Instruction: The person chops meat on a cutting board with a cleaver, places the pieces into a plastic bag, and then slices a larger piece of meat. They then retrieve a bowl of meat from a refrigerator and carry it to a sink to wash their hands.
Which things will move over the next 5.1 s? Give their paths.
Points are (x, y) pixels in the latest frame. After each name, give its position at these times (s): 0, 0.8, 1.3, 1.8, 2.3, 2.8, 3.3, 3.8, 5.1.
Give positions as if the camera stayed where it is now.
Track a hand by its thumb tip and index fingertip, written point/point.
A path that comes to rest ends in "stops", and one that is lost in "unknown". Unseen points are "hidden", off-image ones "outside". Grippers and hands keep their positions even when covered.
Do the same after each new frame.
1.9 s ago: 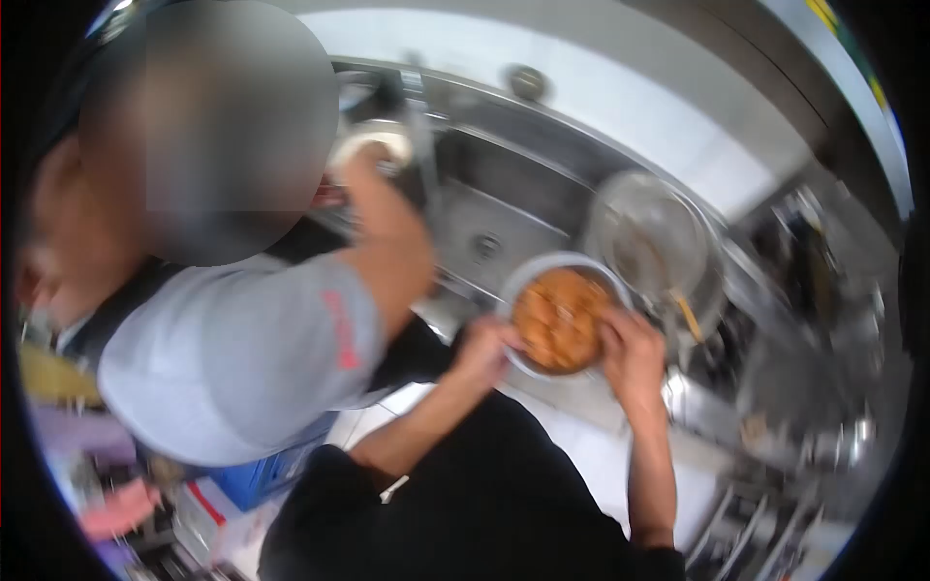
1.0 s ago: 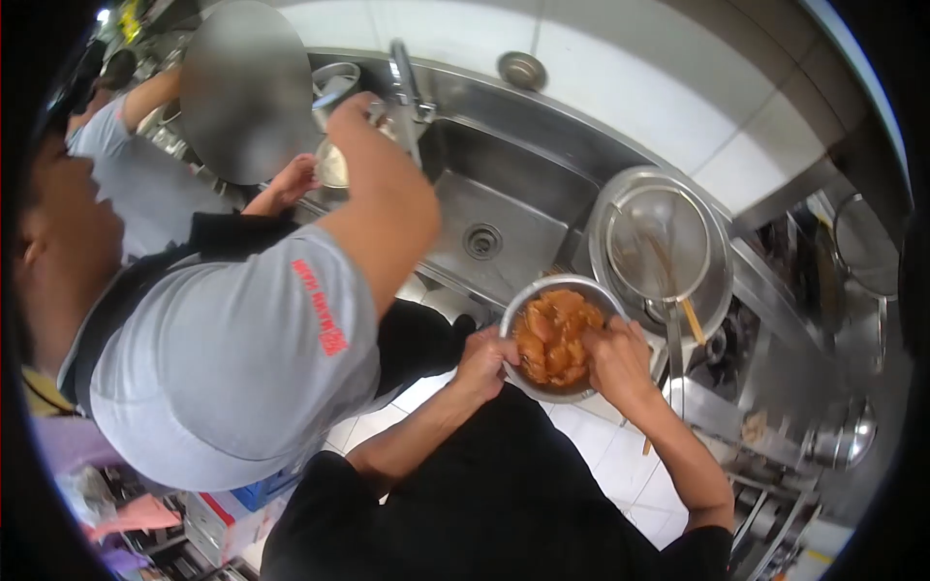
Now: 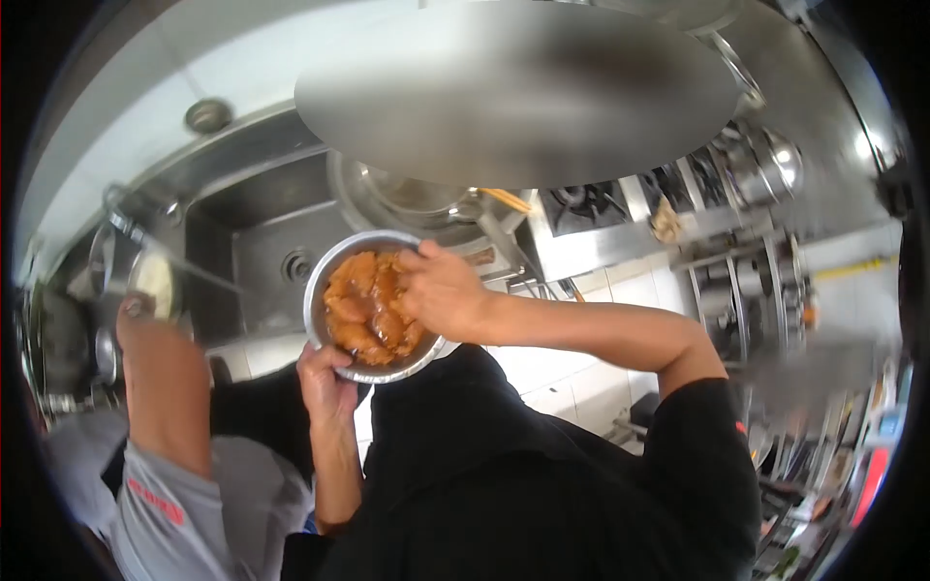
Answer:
steel bowl of marinated meat: (375, 306) (666, 404) (733, 406) (747, 392) (716, 373) (654, 461) (569, 525) (555, 535) hidden
left hand: (343, 353)/(337, 312) (657, 420)/(655, 385) (732, 388)/(734, 385) (747, 379)/(747, 376) (726, 361)/(723, 365) (673, 450)/(657, 457) (584, 515)/(576, 517) (567, 528)/(563, 529) (481, 520)/(476, 516)
right hand: (424, 300)/(429, 299) (692, 435)/(693, 433) (744, 442)/(740, 441) (756, 416)/(754, 416) (747, 421)/(744, 423) (580, 487)/(579, 485) (561, 330)/(562, 322) (603, 321)/(610, 318) (347, 391)/(339, 383)

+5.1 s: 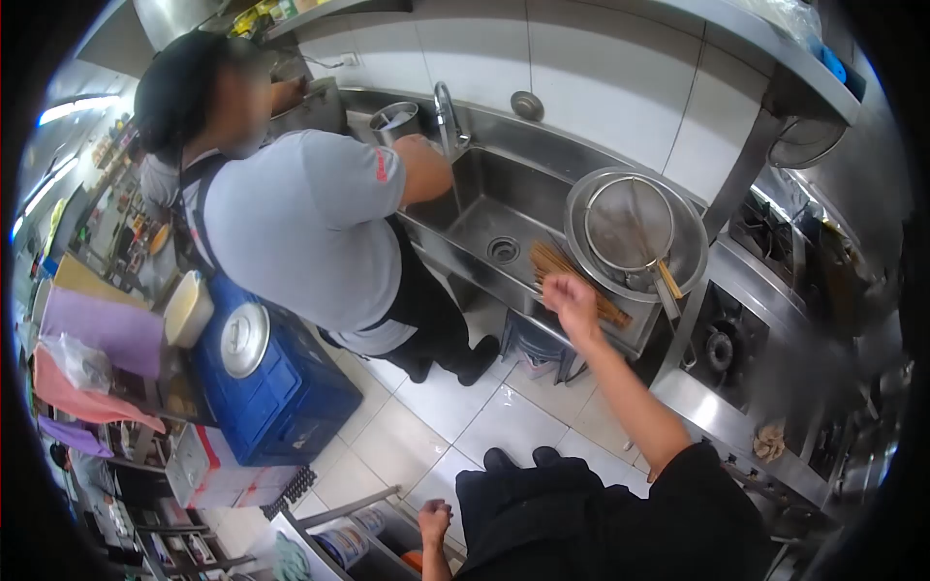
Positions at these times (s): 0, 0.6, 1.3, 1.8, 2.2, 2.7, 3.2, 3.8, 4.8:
left hand: (443, 500)/(443, 497) (493, 286)/(490, 275) (457, 231)/(461, 232) (457, 189)/(464, 195) (463, 188)/(468, 196) (472, 158)/(481, 157) (465, 161)/(479, 158) (462, 163)/(477, 167) (453, 282)/(480, 300)
right hand: (545, 286)/(545, 281) (484, 185)/(484, 184) (446, 186)/(443, 185) (462, 156)/(461, 161) (431, 110)/(445, 98) (452, 117)/(460, 109) (472, 150)/(462, 157) (483, 178)/(475, 191) (454, 268)/(437, 264)

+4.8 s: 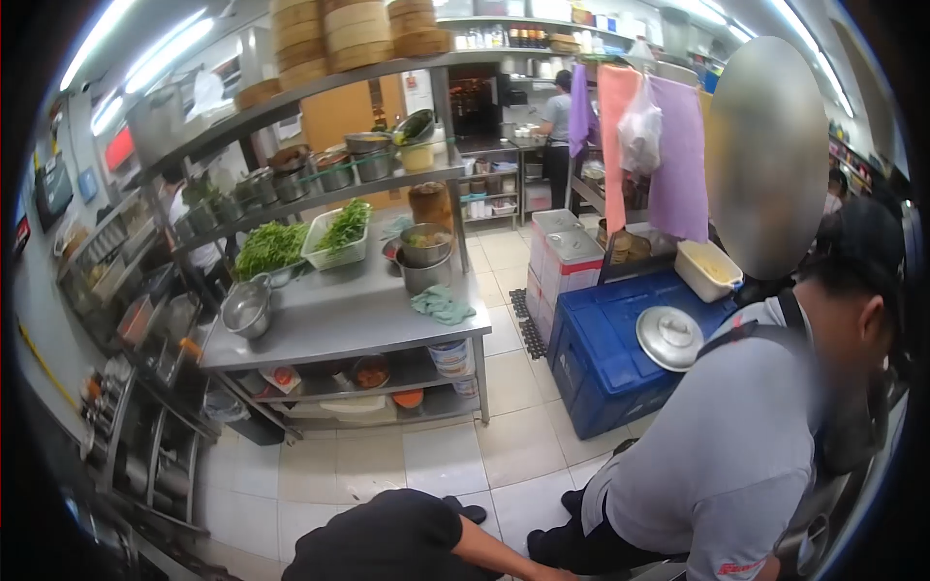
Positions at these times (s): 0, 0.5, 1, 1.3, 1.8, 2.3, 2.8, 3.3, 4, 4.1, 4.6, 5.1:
left hand: outside (503, 492)/(491, 497) (309, 500)/(306, 502) (351, 484)/(348, 488) (399, 475)/(396, 475) (391, 512)/(396, 510) (470, 469)/(466, 465) (558, 341)/(553, 344) (516, 295)/(510, 303) (519, 273)/(514, 280) (496, 236)/(491, 241) (448, 259)/(448, 263)
right hand: outside/(626, 579) (474, 521)/(483, 503) (460, 540)/(475, 529) (438, 546)/(449, 548) (531, 526)/(571, 525) (530, 514)/(565, 504) (544, 463)/(556, 460) (597, 376)/(599, 388) (617, 235)/(631, 241) (620, 238)/(633, 241) (619, 256)/(625, 261) (570, 196)/(579, 204)

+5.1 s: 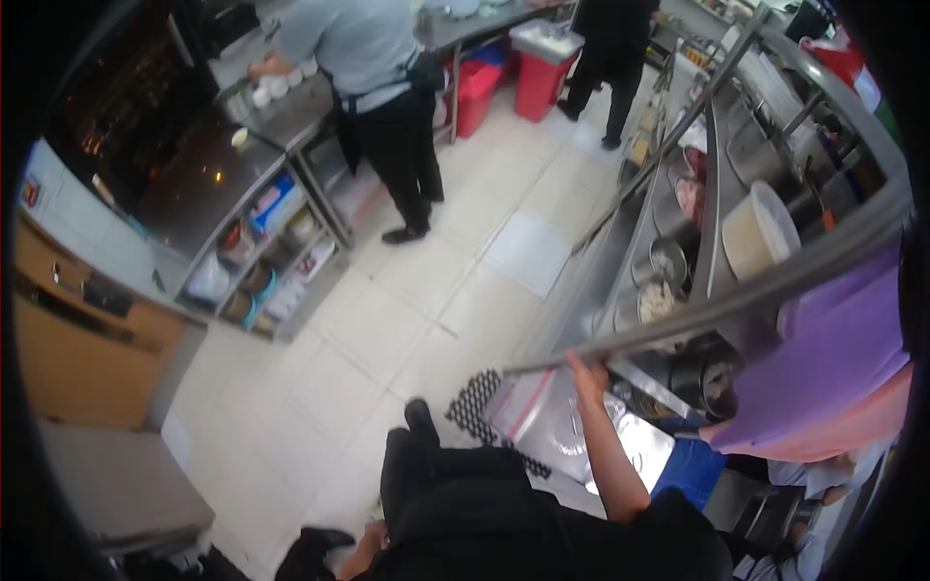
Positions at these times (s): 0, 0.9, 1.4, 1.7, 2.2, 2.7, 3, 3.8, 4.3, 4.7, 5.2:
left hand: (389, 521)/(394, 524) (432, 231)/(425, 235) (523, 127)/(518, 133) (487, 146)/(482, 152) (486, 160)/(481, 166) (563, 68)/(562, 72) (578, 69)/(573, 72) (600, 49)/(594, 52) outside outside outside
right hand: (569, 349)/(584, 345) (519, 299)/(519, 304) (562, 251)/(555, 261) (543, 289)/(545, 298) (611, 113)/(615, 117) (615, 137)/(616, 142) (619, 100)/(622, 104) (639, 59)/(639, 61) outside outside outside

